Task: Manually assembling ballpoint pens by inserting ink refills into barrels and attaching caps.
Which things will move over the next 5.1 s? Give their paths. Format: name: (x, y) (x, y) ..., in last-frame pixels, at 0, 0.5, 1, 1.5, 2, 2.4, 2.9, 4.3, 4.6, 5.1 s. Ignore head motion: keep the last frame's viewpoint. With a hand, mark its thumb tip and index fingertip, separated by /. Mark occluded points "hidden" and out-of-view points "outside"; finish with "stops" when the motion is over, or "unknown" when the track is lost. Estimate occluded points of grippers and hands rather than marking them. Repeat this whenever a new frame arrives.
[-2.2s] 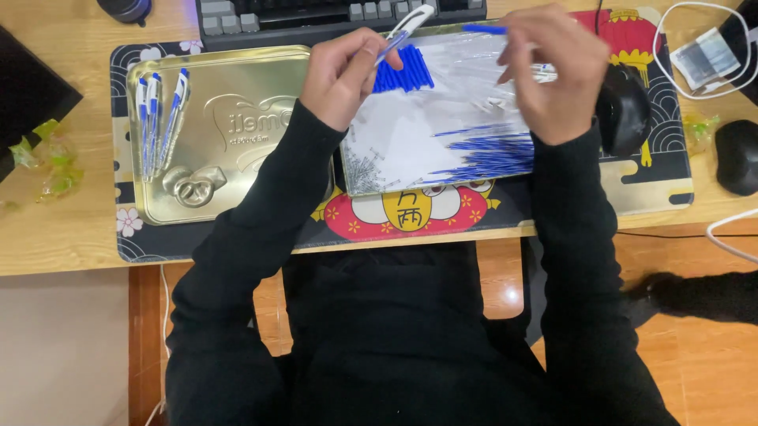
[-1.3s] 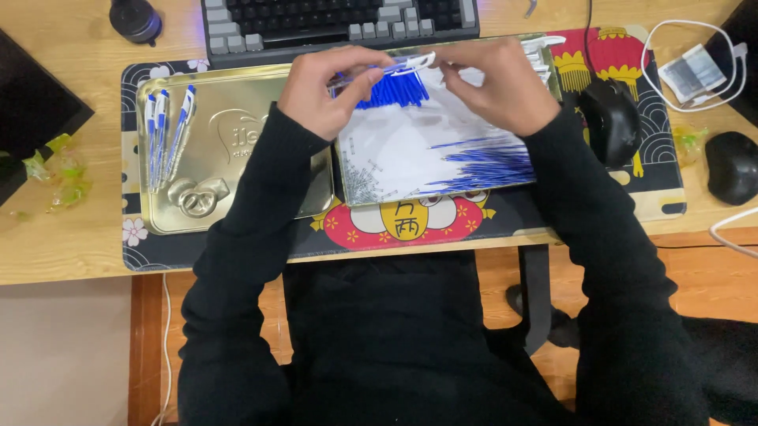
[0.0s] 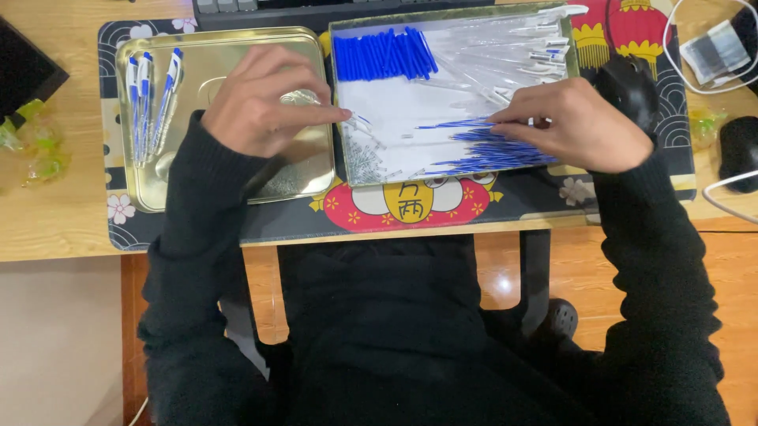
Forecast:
clear pen barrel with white clip: (338, 114) (410, 117) (428, 135) (464, 110) (473, 113) (473, 113) (477, 122) (525, 32) (523, 28) (524, 20)
thin blue ink refill: (462, 124) (497, 132) hidden hidden hidden hidden hidden hidden hidden hidden
left hand: (314, 103)/(342, 104) (407, 111)/(405, 117) (411, 136)/(411, 138) (438, 118)/(435, 114) (444, 124)/(441, 114) (436, 127)/(436, 121) (440, 136)/(440, 130) (434, 57)/(438, 23) (350, 19)/(353, 5) (270, 26)/(243, 49)
right hand: (502, 137)/(492, 119) (550, 151)/(543, 130) (525, 146)/(516, 128) (519, 116)/(525, 112) (512, 124)/(518, 110) (514, 126)/(518, 119) (515, 117)/(518, 106) (558, 58)/(554, 27) (557, 48)/(553, 20) (557, 24)/outside

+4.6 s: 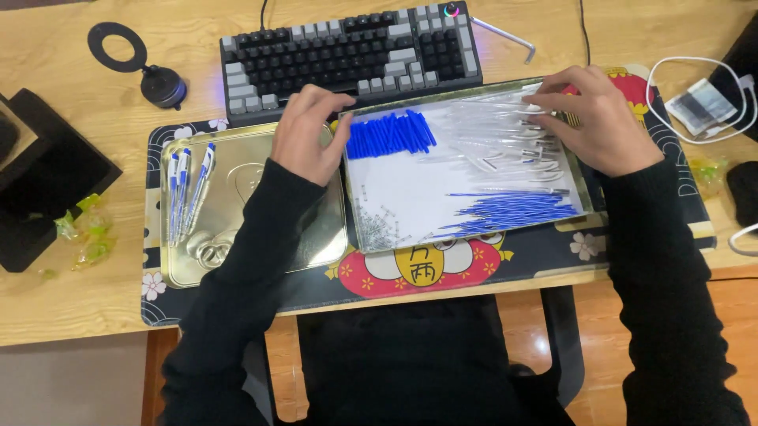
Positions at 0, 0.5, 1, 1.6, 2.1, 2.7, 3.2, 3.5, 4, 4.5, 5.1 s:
clear pen with white clip: (182, 192) (182, 192) (193, 176) (305, 103) (368, 106) (367, 110) (380, 124) (375, 146) (360, 147) (350, 126) (361, 131)
blue plastic pen insert: hidden hidden hidden hidden hidden hidden (407, 92) (416, 119) (458, 90) (386, 131) hidden
left hand: (350, 115)/(352, 103) (285, 123)/(263, 143) (204, 164)/(188, 178) (292, 102)/(309, 88) (354, 109)/(373, 86) (358, 115)/(373, 88) (367, 120)/(390, 102) (369, 133)/(394, 128) (356, 133)/(373, 148) (353, 120)/(366, 120) (359, 132)/(372, 123)
right hand: (537, 121)/(529, 99) (531, 102)/(532, 81) (467, 115)/(467, 105) (402, 146)/(396, 152) (371, 168)/(399, 189) (373, 162)/(402, 189) (420, 96)/(423, 153) (428, 85)/(437, 148) (468, 68)/(466, 107) (389, 128)/(397, 130) (397, 145)/(385, 108)

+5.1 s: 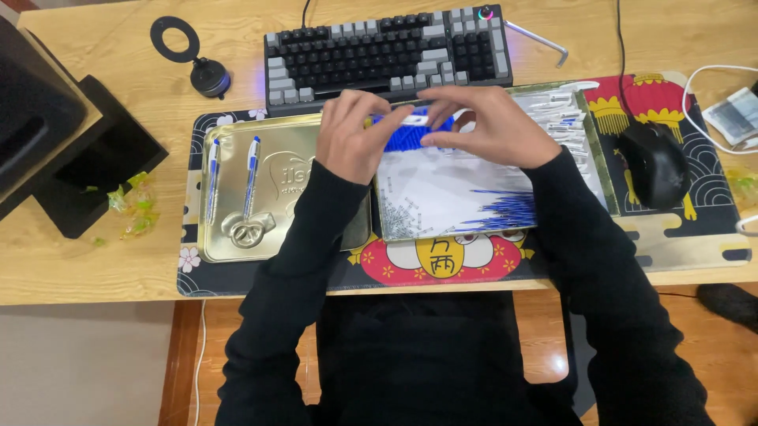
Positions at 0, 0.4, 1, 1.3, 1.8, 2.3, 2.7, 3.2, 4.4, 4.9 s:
clear pen with white clip: (397, 121) (390, 131) (365, 171) (363, 171) (469, 177) (531, 106) (531, 89) hidden hidden hidden
thin blue ink refill: hidden hidden (451, 191) (510, 193) hidden hidden hidden hidden hidden hidden
clear pen with white clip: (251, 176) (251, 176) (251, 176) (251, 176) (251, 176) (260, 156) (267, 140) (388, 115) (411, 134) (415, 136)
left hand: (395, 122)/(407, 114) (401, 126)/(419, 132) (364, 157)/(384, 164) (363, 157)/(377, 157) (443, 167)/(474, 147) (287, 119)/(260, 107) (276, 142)/(267, 148) (378, 103)/(407, 78) (401, 129)/(426, 108) (402, 132)/(418, 107)
right hand: (429, 136)/(420, 101) (433, 160)/(417, 158) (484, 203)/(467, 192) (539, 200)/(524, 191) (485, 194)/(473, 166) (554, 117)/(554, 100) (556, 81)/(562, 80) (408, 162)/(433, 181) (416, 170)/(437, 200) (419, 162)/(437, 195)

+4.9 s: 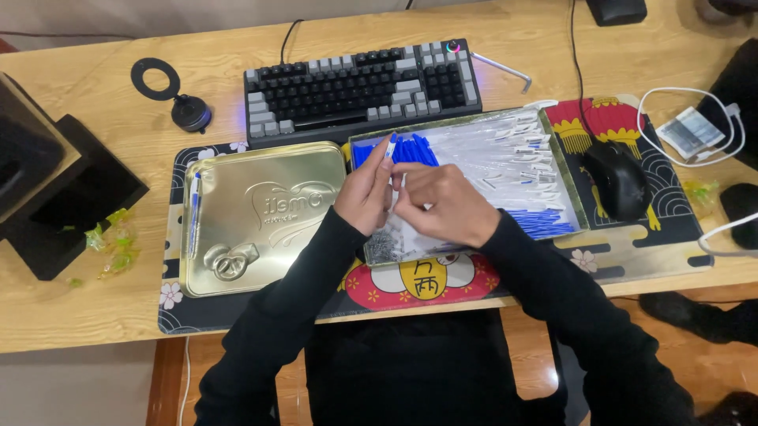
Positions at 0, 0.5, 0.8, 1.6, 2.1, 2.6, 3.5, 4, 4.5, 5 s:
clear pen with white clip: (388, 168) (413, 171) (419, 171) (400, 172) (383, 166) (397, 163) (394, 165) (376, 166) (342, 185) (405, 217)
blue plastic pen insert: hidden (423, 140) (428, 139) (437, 122) (424, 131) (415, 144) hidden hidden hidden hidden
thin blue ink refill: hidden hidden hidden hidden hidden hidden hidden (429, 175) (489, 213) (484, 216)
left hand: (379, 161)/(393, 137) (399, 174)/(417, 143) (400, 177)/(423, 150) (387, 159)/(410, 166) (382, 166)/(399, 157) (389, 168)/(401, 148) (388, 163)/(404, 167) (364, 168)/(384, 168) (342, 187)/(362, 182) (419, 233)/(419, 209)
right hand: (395, 191)/(414, 221) (422, 143)/(433, 178) (423, 141)/(435, 176) (443, 125)/(440, 114) (428, 136)/(428, 127) (414, 157)/(413, 148) (417, 179)/(403, 176) (461, 182)/(452, 178) (520, 214)/(511, 206) (511, 232)/(499, 219)

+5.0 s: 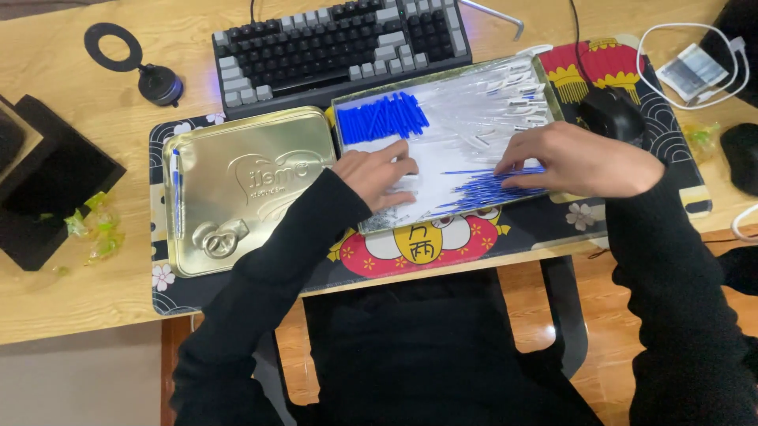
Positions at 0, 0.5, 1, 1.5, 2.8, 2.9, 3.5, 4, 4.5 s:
clear pen with white clip: (397, 180) (430, 149) (430, 129) (476, 86) hidden hidden hidden hidden hidden
clear pen with white clip: (178, 192) (178, 192) (178, 192) (178, 192) (190, 153) (182, 131) (354, 123) (355, 125) (358, 134)
left hand: (413, 196)/(412, 171) (430, 166)/(436, 141) (436, 149)/(432, 67) (368, 107)/(351, 58) (195, 152)/(180, 160) (194, 131)/(191, 139) (347, 100)/(369, 82) (352, 106)/(370, 90) (356, 112)/(381, 97)
right hand: (508, 188)/(496, 175) (459, 165)/(446, 138) (456, 130)/(447, 119) (500, 90)/(500, 75) (506, 69)/(505, 63) (499, 71)/(496, 64) (377, 167)/(399, 172) (370, 182)/(393, 183) (374, 188)/(396, 190)

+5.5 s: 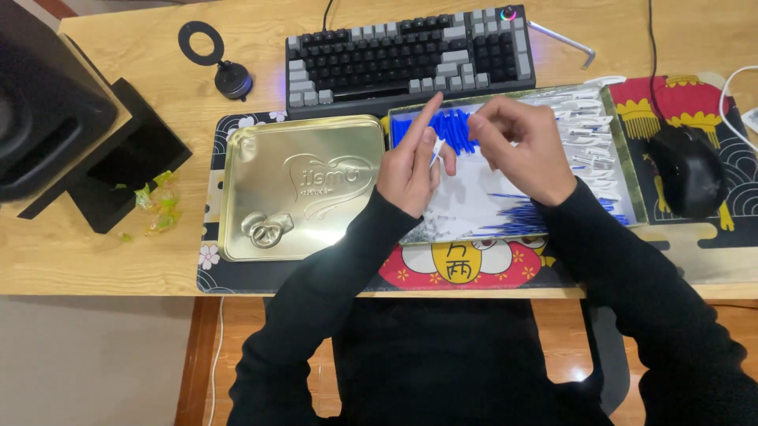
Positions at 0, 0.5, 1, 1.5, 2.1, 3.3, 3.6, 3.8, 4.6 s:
clear pen with white clip: (434, 157) (456, 166) (442, 170) (397, 146) (395, 141) (401, 188) (397, 186) (504, 159) (547, 107)
blue plastic pen insert: hidden (481, 143) (475, 145) (470, 106) (459, 135) hidden hidden hidden hidden
thin blue ink refill: hidden hidden hidden hidden hidden (495, 208) (539, 196) hidden hidden
left hand: (424, 132)/(438, 96) (453, 150)/(471, 108) (446, 147)/(479, 135) (401, 121)/(421, 99) (395, 113)/(414, 85) (416, 200)/(417, 194) (388, 186)/(401, 177) (365, 142)/(371, 120) (507, 111)/(502, 98)
right hand: (469, 117)/(471, 144) (485, 114)/(503, 159) (485, 115)/(494, 158) (487, 115)/(481, 99) (457, 146)/(458, 125) (535, 215)/(523, 203) (593, 208)/(580, 195) (585, 183)/(582, 173) (549, 119)/(541, 107)

